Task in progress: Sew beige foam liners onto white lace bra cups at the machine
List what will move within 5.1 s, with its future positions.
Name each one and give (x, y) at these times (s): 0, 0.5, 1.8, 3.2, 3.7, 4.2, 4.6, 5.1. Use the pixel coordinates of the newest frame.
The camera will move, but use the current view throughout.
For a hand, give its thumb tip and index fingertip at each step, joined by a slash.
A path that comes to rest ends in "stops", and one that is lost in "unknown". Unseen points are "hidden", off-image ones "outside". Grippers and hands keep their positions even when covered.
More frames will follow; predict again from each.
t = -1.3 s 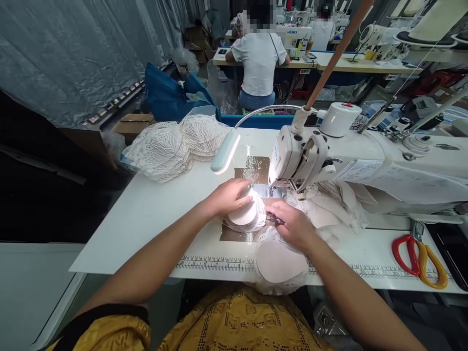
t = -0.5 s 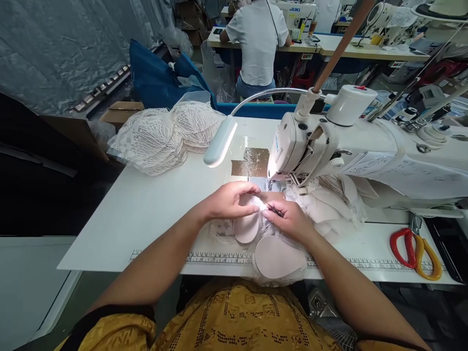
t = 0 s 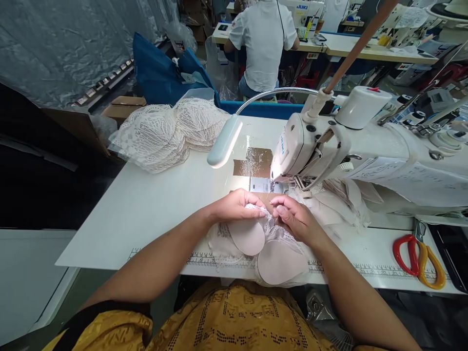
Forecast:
white lace bra with two joined padded cups: (263, 248) (265, 249) (265, 246) (267, 250) (265, 251) (251, 248) (156, 140) (175, 129)
small black thread snips: hidden hidden hidden (266, 208) (301, 222) (307, 248) hidden hidden
left hand: (267, 216)/(267, 218) (270, 218)/(262, 222) (261, 212)/(256, 216) unknown
right hand: (277, 207)/(269, 206) (269, 212)/(267, 212) (275, 205)/(269, 202) (269, 215)/(266, 210) (289, 229)/(288, 214) (294, 245)/(289, 240) (189, 169)/(178, 155) (219, 165)/(206, 152)

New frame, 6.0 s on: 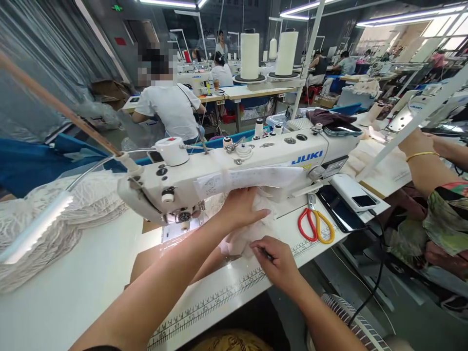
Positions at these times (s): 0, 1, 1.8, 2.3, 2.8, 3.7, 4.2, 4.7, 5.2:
small black thread snips: (266, 254) (262, 258) (254, 272) (237, 279) (217, 288) stops
white lace bra cup with beige foam liner: hidden hidden (213, 282) (118, 341) outside outside (233, 285) outside outside
white lace bra cup with beige foam liner: hidden hidden (198, 279) (138, 319) outside outside outside stops
left hand: (267, 212)/(260, 190) (249, 202)/(252, 194) (184, 298)/(206, 276) (127, 295)/(121, 300) (90, 332)/(88, 305) outside (193, 295)/(202, 261) outside/(116, 317) outside
right hand: (256, 252)/(247, 251) (259, 262)/(248, 258) (245, 280)/(237, 260) (197, 301)/(185, 291) outside outside/(154, 327) (228, 292)/(246, 248) outside outside

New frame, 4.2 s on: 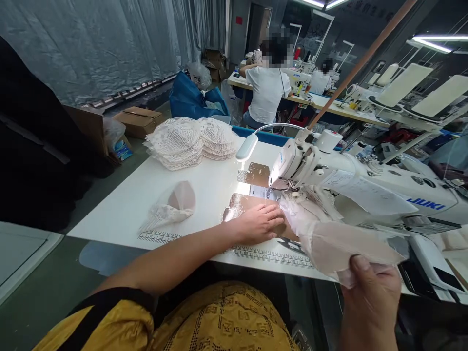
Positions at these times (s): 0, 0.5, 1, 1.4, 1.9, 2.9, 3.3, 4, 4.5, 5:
white lace bra cup with beige foam liner: (344, 249) (273, 258) (249, 258) (258, 257) (257, 231) (243, 232) (249, 236) (254, 240) (249, 219) (252, 194)
left hand: (281, 238)/(287, 222) (241, 260)/(250, 218) (237, 278)/(238, 289) (254, 262)/(262, 240) (255, 240)/(255, 238) (240, 243)/(243, 216) (248, 237)/(247, 233) (256, 233)/(256, 238) (247, 203)/(240, 210) (267, 209)/(262, 214)
right hand: (354, 249)/(358, 233) (267, 281)/(265, 283) (274, 252)/(280, 254) (258, 264)/(259, 256) (269, 225)/(268, 239) (252, 236)/(253, 238) (254, 229)/(256, 235) (259, 228)/(260, 235) (271, 219)/(270, 220) (279, 206)/(271, 209)

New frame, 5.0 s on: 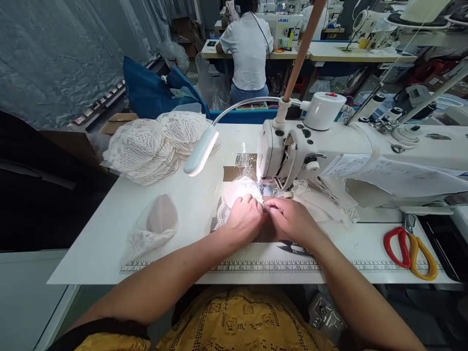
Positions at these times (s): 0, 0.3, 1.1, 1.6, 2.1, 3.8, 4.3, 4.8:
white lace bra cup with beige foam liner: (240, 198) (242, 205) (243, 193) (240, 190) (238, 191) (184, 223) (176, 212) (155, 214)
white lace bra cup with beige foam liner: (155, 226) (155, 226) (155, 226) (155, 226) (155, 226) (233, 245) (224, 246) (215, 246)
left hand: (262, 210)/(257, 216) (261, 214)/(257, 222) (257, 199)/(258, 201) (256, 194)/(260, 189) (253, 200)/(256, 187) (203, 250)/(210, 252) (180, 226)/(179, 209) (196, 238)/(203, 227)
right hand: (273, 208)/(264, 212) (269, 216)/(263, 218) (274, 209)/(262, 202) (277, 210)/(263, 204) (271, 208)/(261, 199) (243, 241)/(241, 242) unknown

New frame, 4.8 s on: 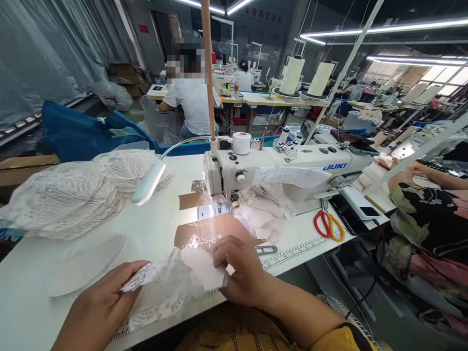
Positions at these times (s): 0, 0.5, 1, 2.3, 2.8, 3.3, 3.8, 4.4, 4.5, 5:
white lace bra cup with beige foam liner: (175, 283) (211, 301) (207, 280) (212, 291) (213, 292) (210, 296) (194, 222) (202, 226) (201, 225) (202, 219)
left hand: (149, 277)/(158, 264) (187, 287)/(193, 248) (176, 260)/(196, 263) (198, 289)/(201, 284) (201, 277)/(201, 282) (206, 263)/(202, 275) (196, 219)/(195, 228) (218, 225)/(219, 226) (218, 224)/(220, 222) (215, 219)/(220, 214)
right hand: (210, 275)/(213, 271) (204, 293)/(210, 281) (217, 257)/(215, 270) (204, 268)/(208, 276) (205, 266)/(208, 269) (209, 260)/(213, 262) (233, 225)/(226, 225) (231, 229)/(224, 232) (230, 226)/(222, 227) (233, 228)/(221, 224)

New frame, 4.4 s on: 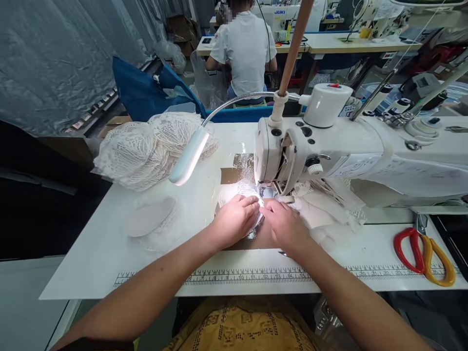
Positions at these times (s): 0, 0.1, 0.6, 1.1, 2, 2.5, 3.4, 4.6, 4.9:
white lace bra cup with beige foam liner: (240, 203) (240, 201) (241, 194) (239, 193) (237, 201) (242, 228) (239, 229) (243, 218) (242, 214)
left hand: (260, 212)/(259, 211) (260, 210)/(260, 206) (256, 202)/(262, 197) (250, 199)/(257, 189) (237, 214)/(250, 206) (250, 226)/(256, 214) (241, 189)/(235, 188) (249, 211)/(260, 201) (255, 219)/(253, 218)
right hand: (272, 217)/(263, 217) (271, 214)/(262, 211) (274, 216)/(260, 207) (275, 215)/(261, 207) (272, 217)/(260, 214) (273, 215)/(261, 214) (273, 220)/(262, 221) (274, 213)/(265, 211) (276, 212)/(266, 213)

